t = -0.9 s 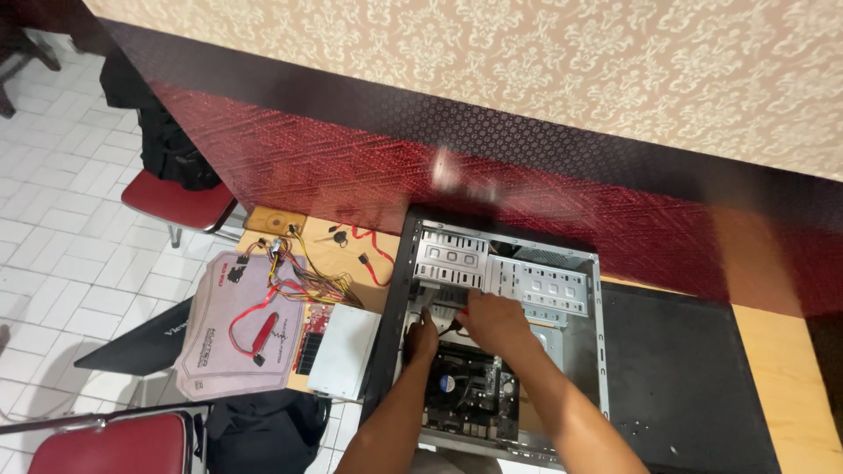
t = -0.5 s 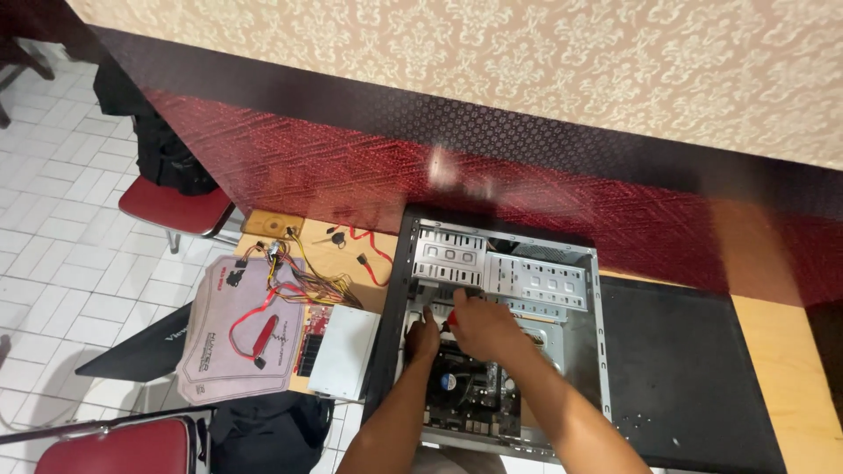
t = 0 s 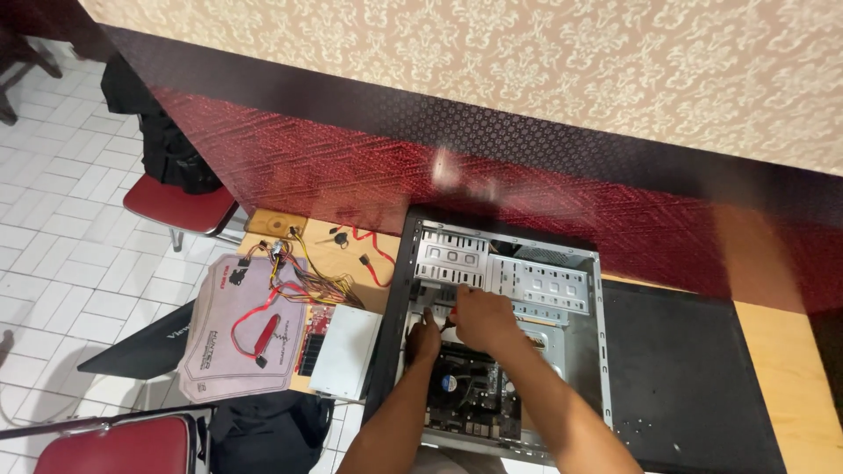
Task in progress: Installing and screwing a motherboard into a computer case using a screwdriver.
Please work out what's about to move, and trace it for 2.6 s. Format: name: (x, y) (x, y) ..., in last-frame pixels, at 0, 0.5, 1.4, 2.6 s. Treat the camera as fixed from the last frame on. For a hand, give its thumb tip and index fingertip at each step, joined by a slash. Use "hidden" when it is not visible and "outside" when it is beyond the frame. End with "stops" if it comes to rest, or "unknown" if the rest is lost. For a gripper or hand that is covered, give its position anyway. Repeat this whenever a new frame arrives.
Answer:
red and black screwdriver: (450, 320) (452, 316) (435, 340) (420, 302)
left hand: (424, 308)/(429, 331) (417, 309)/(425, 331) (411, 317)/(419, 331) (409, 317)/(422, 331)
right hand: (456, 325)/(464, 300) (458, 321)/(466, 298) (434, 327)/(450, 338) (418, 295)/(435, 322)

